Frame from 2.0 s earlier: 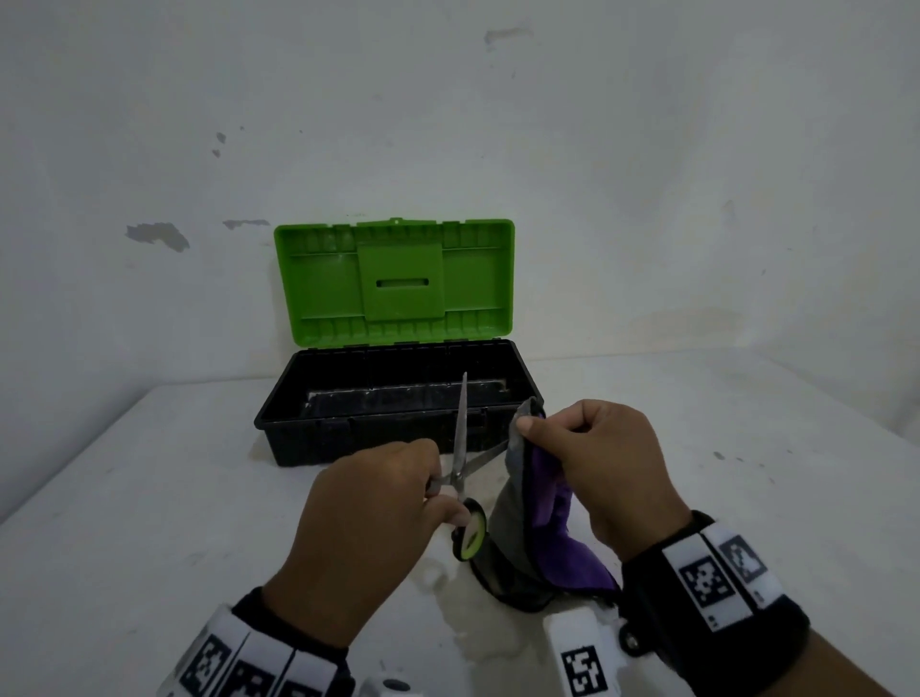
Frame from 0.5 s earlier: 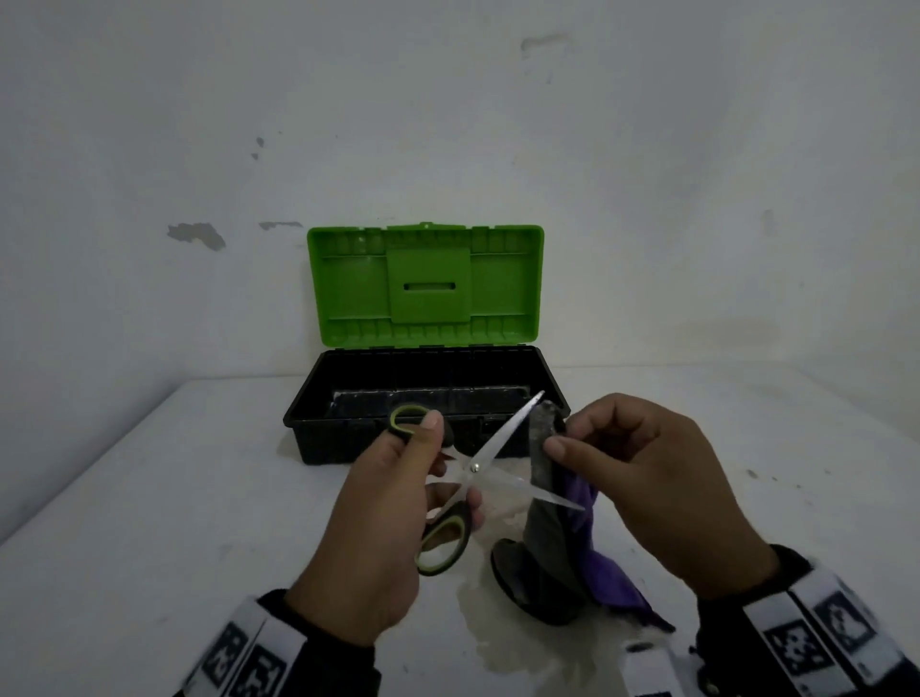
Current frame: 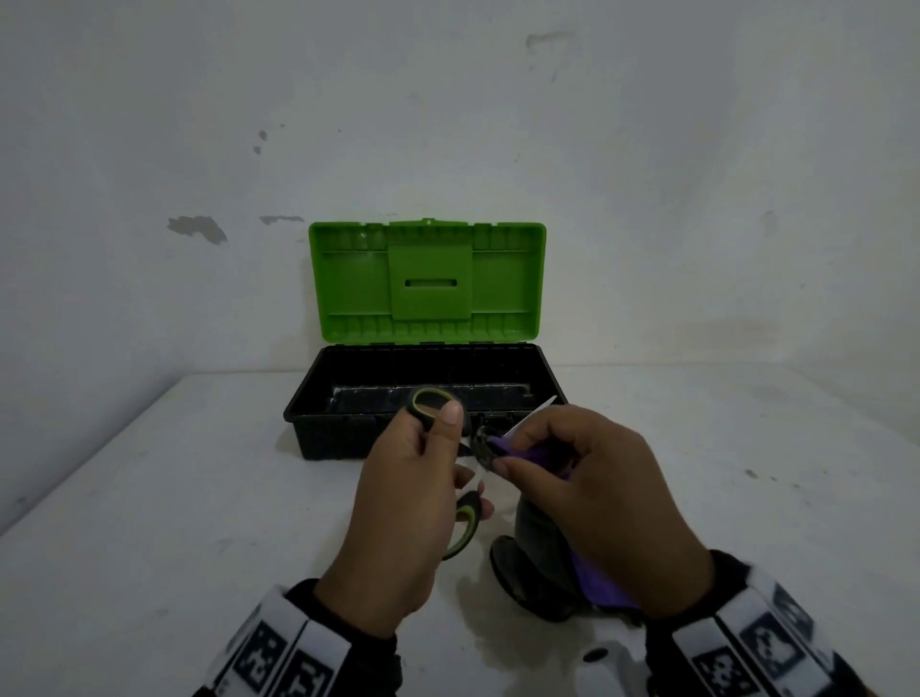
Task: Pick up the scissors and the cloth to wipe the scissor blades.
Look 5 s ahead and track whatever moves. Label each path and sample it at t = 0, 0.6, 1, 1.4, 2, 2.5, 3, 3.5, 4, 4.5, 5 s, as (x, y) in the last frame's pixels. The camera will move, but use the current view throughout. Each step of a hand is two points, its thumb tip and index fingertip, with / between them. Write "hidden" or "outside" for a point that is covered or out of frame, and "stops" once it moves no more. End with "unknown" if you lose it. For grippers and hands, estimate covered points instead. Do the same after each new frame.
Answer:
scissors with black and green handles: (473, 463) (480, 464) (480, 466) (479, 470) (476, 470) (466, 464) (477, 430) (473, 439) (478, 442) (465, 429) (445, 446)
grey and purple cloth: (546, 553) (538, 547) (539, 538) (559, 532) (560, 524) (582, 513) (527, 549) (537, 530) (542, 528) (544, 515) (565, 505)
left hand: (451, 401)/(474, 414) (450, 409)/(468, 434) (447, 410)/(464, 438) (448, 412)/(466, 439) (447, 414)/(460, 445) (451, 416)/(459, 434) (485, 441)/(479, 456) (477, 445)/(472, 458) (483, 446)/(471, 458) (467, 432)/(460, 441) (399, 393)/(416, 428)
right hand: (495, 471)/(509, 459) (493, 451)/(516, 463) (506, 435)/(526, 456) (532, 414)/(548, 436) (540, 402)/(555, 423) (578, 388)/(588, 411) (480, 438)/(502, 461) (508, 414)/(532, 440) (517, 402)/(539, 437) (522, 390)/(542, 425) (565, 390)/(579, 400)

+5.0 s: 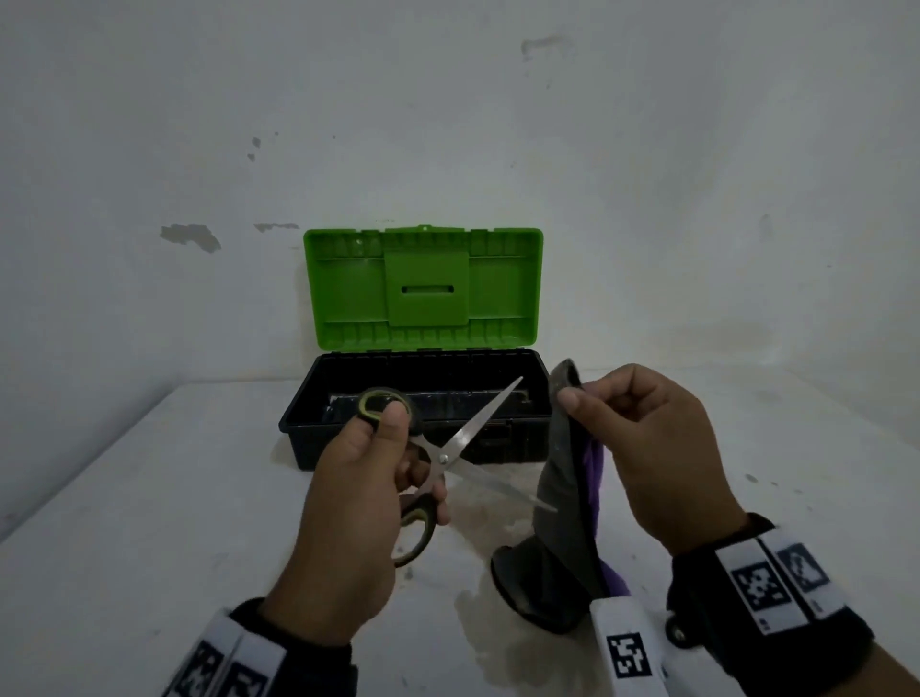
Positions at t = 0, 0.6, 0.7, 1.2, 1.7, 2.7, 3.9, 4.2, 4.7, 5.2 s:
scissors with black and green handles: (444, 458) (473, 476) (471, 478) (467, 482) (461, 483) (443, 464) (474, 431) (461, 426) (481, 443) (484, 456)
grey and purple cloth: (568, 517) (542, 549) (543, 546) (545, 538) (551, 534) (573, 536) (549, 585) (570, 583) (556, 574) (539, 582)
left hand: (397, 404)/(415, 440) (442, 422)/(454, 466) (442, 424)/(455, 468) (441, 428)/(448, 471) (437, 426)/(440, 467) (423, 422)/(435, 440) (492, 446)/(452, 431) (492, 462)/(434, 430) (509, 477)/(454, 450) (511, 480)/(449, 475)
right hand: (566, 400)/(581, 410) (487, 458)/(523, 461) (498, 438)/(530, 450) (510, 434)/(536, 451) (529, 418)/(551, 437) (566, 423)/(584, 425) (525, 463)/(533, 496) (553, 467)/(552, 484) (506, 436)/(515, 423) (499, 447)/(524, 468)

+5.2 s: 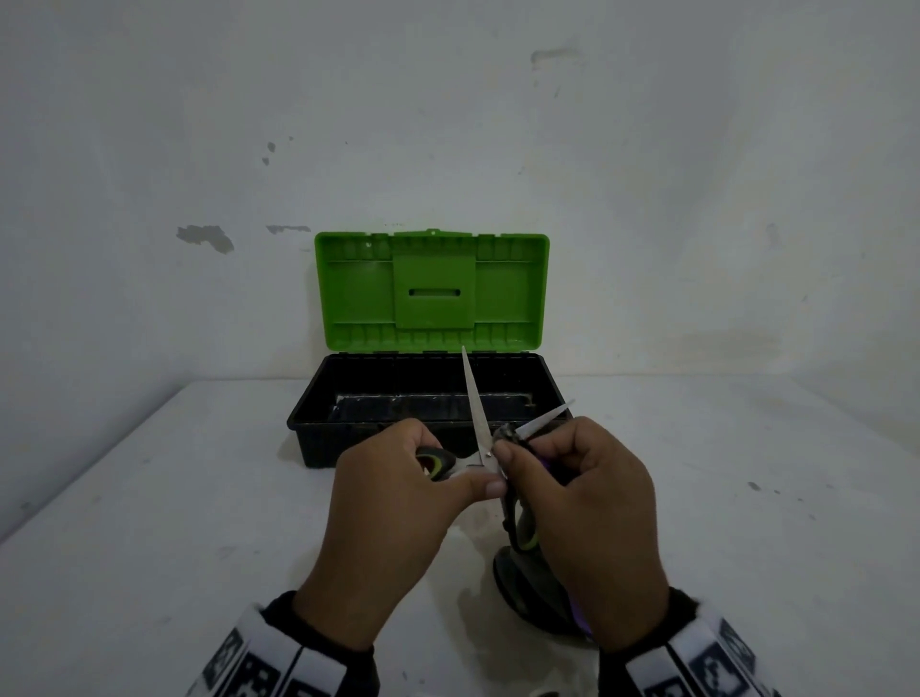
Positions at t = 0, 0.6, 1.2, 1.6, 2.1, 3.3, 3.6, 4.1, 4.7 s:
scissors with black and green handles: (486, 454) (482, 452) (484, 453) (488, 456) (491, 457) (469, 461) (467, 458) (464, 460) (457, 454)
grey and purple cloth: (538, 578) (546, 566) (555, 555) (566, 544) (569, 545) (540, 547) (543, 538) (547, 538) (578, 528)
left hand: (512, 478)/(452, 471) (504, 476)/(442, 473) (508, 480)/(436, 478) (511, 481)/(440, 480) (514, 483)/(445, 479) (470, 484)/(427, 483) (468, 480)/(423, 480) (465, 470)/(420, 483) (473, 474)/(410, 480)
right hand: (501, 446)/(525, 467) (510, 429)/(533, 455) (524, 417)/(545, 446) (544, 407)/(565, 438) (548, 411)/(568, 441) (505, 421)/(529, 452) (519, 411)/(541, 444) (529, 411)/(547, 447) (590, 401)/(604, 430)

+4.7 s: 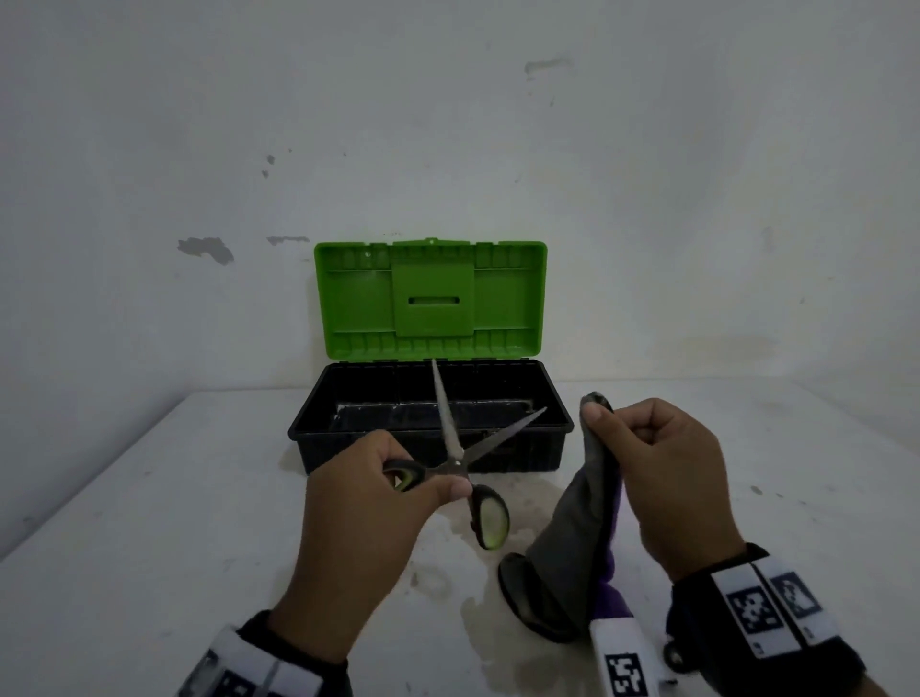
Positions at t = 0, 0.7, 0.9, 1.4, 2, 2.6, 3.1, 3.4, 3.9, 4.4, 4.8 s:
scissors with black and green handles: (457, 463) (504, 470) (502, 472) (502, 485) (495, 489) (495, 462) (488, 450) (450, 451) (464, 463) (455, 467) (453, 467)
grey and purple cloth: (579, 535) (565, 582) (564, 572) (578, 558) (576, 551) (574, 609) (541, 609) (566, 617) (560, 549) (537, 580) (534, 582)
left hand: (473, 482)/(411, 489) (513, 490)/(464, 508) (515, 494)/(466, 513) (515, 506)/(452, 523) (503, 507)/(436, 536) (491, 462)/(459, 473) (449, 431)/(480, 444) (411, 415)/(445, 434) (433, 420)/(459, 450) (429, 420)/(439, 472) (432, 423)/(440, 474)
right hand: (588, 407)/(603, 436) (511, 451)/(541, 463) (530, 439)/(552, 454) (560, 421)/(586, 449) (556, 417)/(581, 450) (526, 553)/(543, 552) (481, 540)/(497, 549) (521, 573)/(549, 563) (522, 447)/(531, 443) (468, 459)/(486, 474) (462, 467)/(478, 473)

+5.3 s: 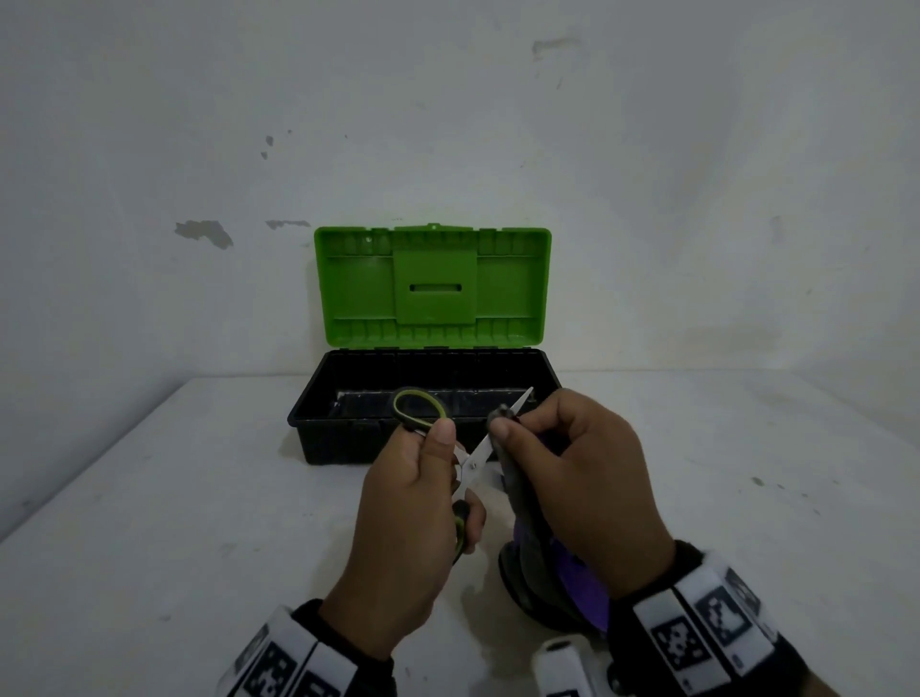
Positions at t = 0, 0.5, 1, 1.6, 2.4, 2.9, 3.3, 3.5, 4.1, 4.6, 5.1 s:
scissors with black and green handles: (471, 464) (473, 469) (468, 472) (467, 474) (481, 446) (494, 458) (496, 461) (497, 464) (466, 473) (478, 478) (469, 479)
grey and purple cloth: (540, 549) (540, 550) (539, 545) (563, 523) (524, 563) (547, 550) (546, 550) (553, 546) (565, 545) (557, 567) (551, 561)
left hand: (446, 419)/(448, 473) (449, 423)/(452, 478) (448, 423)/(450, 478) (445, 428)/(443, 478) (481, 466)/(483, 476) (494, 470)/(486, 485) (497, 474)/(482, 486) (501, 476)/(483, 490) (438, 425)/(442, 477) (459, 429)/(463, 475) (453, 438)/(461, 479)
right hand: (496, 421)/(517, 445) (502, 428)/(521, 452) (507, 420)/(525, 444) (558, 386)/(570, 417) (491, 446)/(508, 469) (530, 420)/(548, 451) (525, 425)/(540, 454) (538, 411)/(554, 443) (543, 428)/(562, 438) (496, 469)/(527, 477) (507, 444)/(532, 464)

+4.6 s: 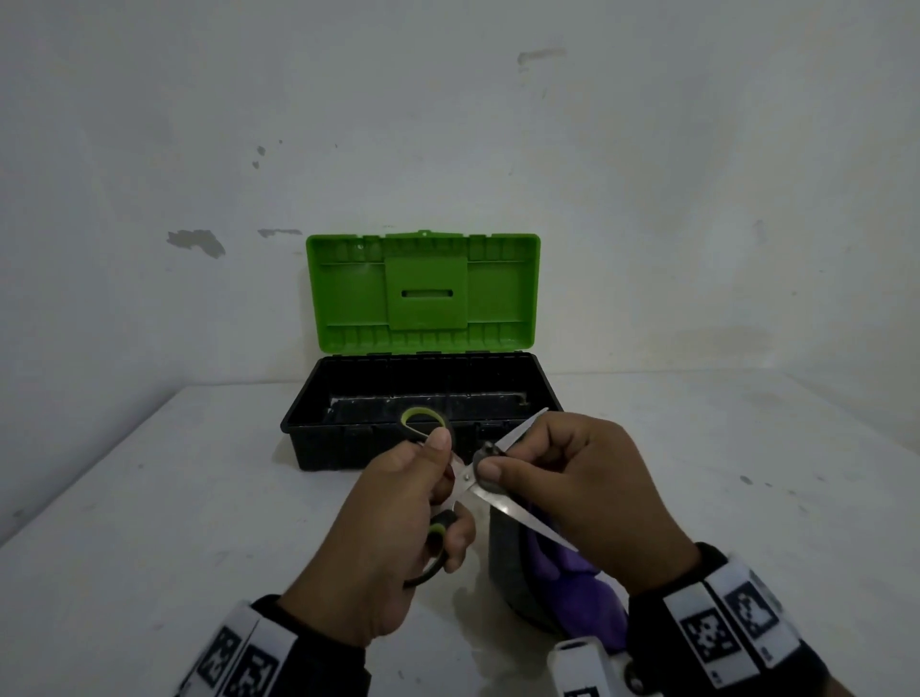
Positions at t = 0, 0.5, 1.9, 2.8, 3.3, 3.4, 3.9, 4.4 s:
scissors with black and green handles: (466, 479) (456, 479) (457, 514) (461, 512) (477, 523) (478, 522) (487, 519) (453, 500)
grey and purple cloth: (542, 563) (537, 558) (559, 535) (516, 546) (533, 569) (536, 570) (559, 558) (598, 544)
left hand: (446, 431)/(451, 476) (441, 440)/(449, 480) (447, 464)/(439, 514) (454, 460)/(445, 508) (483, 470)/(491, 499) (483, 470)/(484, 504) (487, 465)/(478, 504) (457, 451)/(448, 497)
right hand: (482, 468)/(512, 477) (493, 444)/(518, 463) (586, 402)/(602, 432) (504, 497)/(496, 479) (481, 529)/(486, 524) (483, 527)/(488, 526) (511, 513)/(522, 524) (577, 469)/(582, 489)

